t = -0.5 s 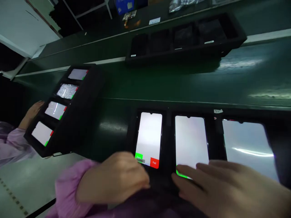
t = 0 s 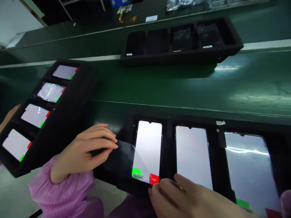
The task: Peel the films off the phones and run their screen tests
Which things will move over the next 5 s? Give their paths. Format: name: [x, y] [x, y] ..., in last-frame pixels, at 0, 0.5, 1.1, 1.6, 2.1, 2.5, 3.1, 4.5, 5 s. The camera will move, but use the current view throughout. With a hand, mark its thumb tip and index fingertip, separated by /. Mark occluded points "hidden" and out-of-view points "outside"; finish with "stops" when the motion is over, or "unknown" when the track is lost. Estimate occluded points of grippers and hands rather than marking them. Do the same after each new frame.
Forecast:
clear screen film with barcode label: [130, 162] [138, 152] [161, 108] [156, 113] [151, 120] [147, 153] stops
left hand: [109, 146]/[116, 150] [129, 126]/[136, 128] [133, 121]/[141, 121] [123, 137]/[131, 136] [124, 165]/[134, 159] [117, 190]/[127, 183] [144, 203]/[162, 203] [144, 173]/[150, 168] [185, 167]/[182, 148]

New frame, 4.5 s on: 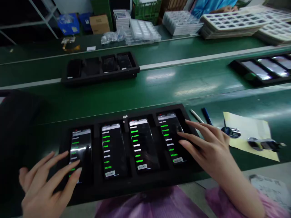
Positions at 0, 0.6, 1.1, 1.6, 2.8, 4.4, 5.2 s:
left hand: [75, 172]/[77, 165] [107, 154]/[106, 141] [70, 167]/[67, 154] [107, 165]/[105, 149] [109, 148]/[107, 137] [78, 183]/[73, 171] [77, 182]/[77, 171]
right hand: [184, 141]/[179, 137] [148, 144]/[147, 135] [177, 153]/[171, 140] [153, 157]/[151, 138] [147, 145]/[147, 131] unknown

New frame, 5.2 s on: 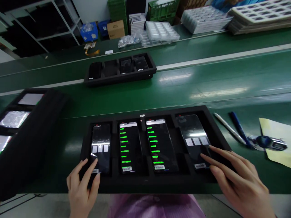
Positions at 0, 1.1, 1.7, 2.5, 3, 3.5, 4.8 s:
right hand: [212, 164]/[203, 156] [203, 156]/[193, 145] [171, 168]/[165, 158] [168, 170]/[164, 159] [168, 172]/[166, 159] [166, 168]/[162, 155] [197, 158]/[188, 151]

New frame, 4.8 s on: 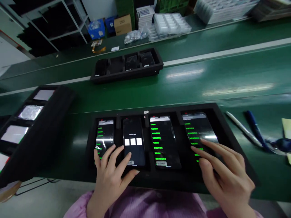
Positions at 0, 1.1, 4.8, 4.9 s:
left hand: [133, 165]/[131, 152] [126, 170]/[120, 151] [75, 131]/[81, 128] [89, 152]/[89, 147]
right hand: [201, 155]/[191, 148] [179, 167]/[170, 152] [260, 137]/[238, 133] [244, 165]/[226, 159]

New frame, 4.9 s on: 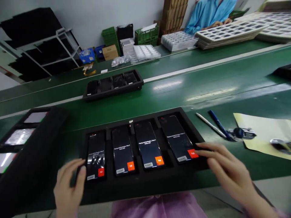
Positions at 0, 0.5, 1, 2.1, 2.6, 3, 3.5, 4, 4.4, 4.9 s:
left hand: [84, 167]/[84, 162] [108, 168]/[106, 157] [110, 170]/[108, 158] [111, 176]/[113, 164] [98, 185]/[98, 165] [86, 188]/[87, 173] [91, 142]/[96, 140] [100, 149]/[103, 141] [93, 147]/[92, 139] [94, 143]/[94, 135]
right hand: [207, 154]/[196, 152] [196, 166]/[183, 157] [198, 168]/[184, 156] [169, 160]/[160, 153] [175, 157]/[164, 147] unknown

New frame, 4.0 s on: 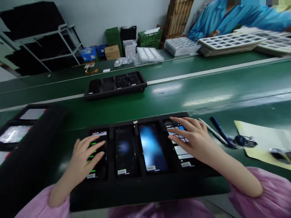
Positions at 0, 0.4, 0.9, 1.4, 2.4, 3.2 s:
left hand: [101, 150]/[104, 141] [93, 147]/[93, 139] [95, 143]/[94, 134] [93, 147]/[93, 140] [113, 148]/[114, 138] [108, 145]/[108, 136]
right hand: [168, 136]/[166, 132] [173, 138]/[169, 131] [172, 136]/[169, 131] [166, 136]/[162, 130] [144, 138]/[142, 134] unknown

